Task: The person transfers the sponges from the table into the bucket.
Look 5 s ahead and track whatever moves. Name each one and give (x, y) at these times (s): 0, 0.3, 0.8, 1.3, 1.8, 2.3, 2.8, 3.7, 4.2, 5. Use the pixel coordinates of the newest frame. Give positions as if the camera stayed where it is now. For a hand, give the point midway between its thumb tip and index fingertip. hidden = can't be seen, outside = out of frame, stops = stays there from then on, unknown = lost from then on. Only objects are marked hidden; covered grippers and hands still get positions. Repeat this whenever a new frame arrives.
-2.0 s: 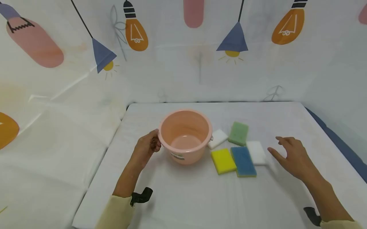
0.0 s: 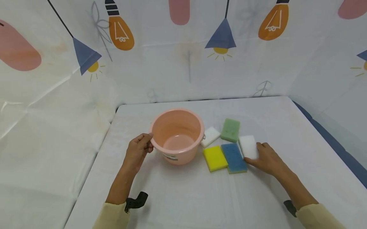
white sponge: (249, 147) (252, 144) (257, 134) (233, 120) (193, 114) (170, 124) (169, 140) stops
yellow sponge: (216, 158) (216, 158) (216, 158) (216, 158) (216, 158) (216, 158) (216, 158) (214, 156) (213, 155) (226, 128)
right hand: (254, 155) (260, 152) (263, 140) (240, 125) (202, 119) (183, 125) (210, 123) (213, 156) (214, 154) (227, 127)

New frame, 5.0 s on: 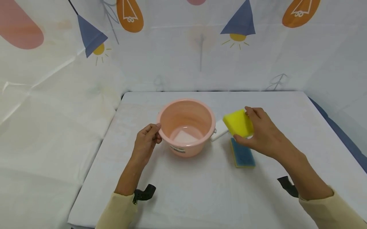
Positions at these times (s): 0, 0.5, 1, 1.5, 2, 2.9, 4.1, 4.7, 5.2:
yellow sponge: (239, 124) (216, 114) (186, 116) (197, 129) stops
blue-topped sponge: (243, 153) (243, 153) (243, 153) (243, 153) (244, 151) (247, 145) (224, 111) (192, 114) (185, 132)
right hand: (242, 123) (219, 112) (191, 115) (225, 118) (247, 149) (252, 154) (229, 119) (196, 120) (219, 113)

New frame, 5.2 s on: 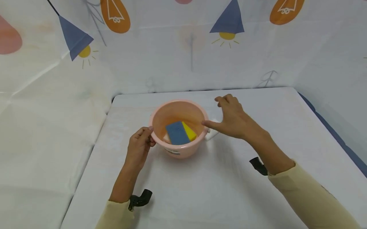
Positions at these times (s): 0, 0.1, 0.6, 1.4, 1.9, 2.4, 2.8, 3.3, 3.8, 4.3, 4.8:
green sponge: (231, 122) (231, 122) (231, 122) (232, 120) (237, 120) (242, 114) (236, 109) (217, 107) (190, 112) (185, 130) (185, 130)
right hand: (210, 113) (219, 111) (240, 124) (237, 127) (243, 127) (248, 119) (241, 113) (222, 113) (195, 120) (212, 108) (224, 125)

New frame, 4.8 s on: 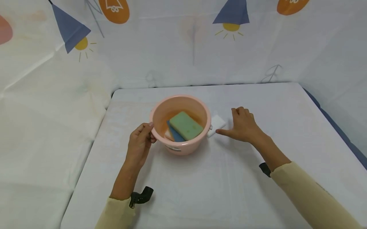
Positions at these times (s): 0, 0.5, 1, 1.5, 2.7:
white sponge: (217, 125) (216, 125) (217, 123) (230, 117) (203, 107)
right hand: (227, 121) (219, 131) (221, 129) (237, 122) (211, 112)

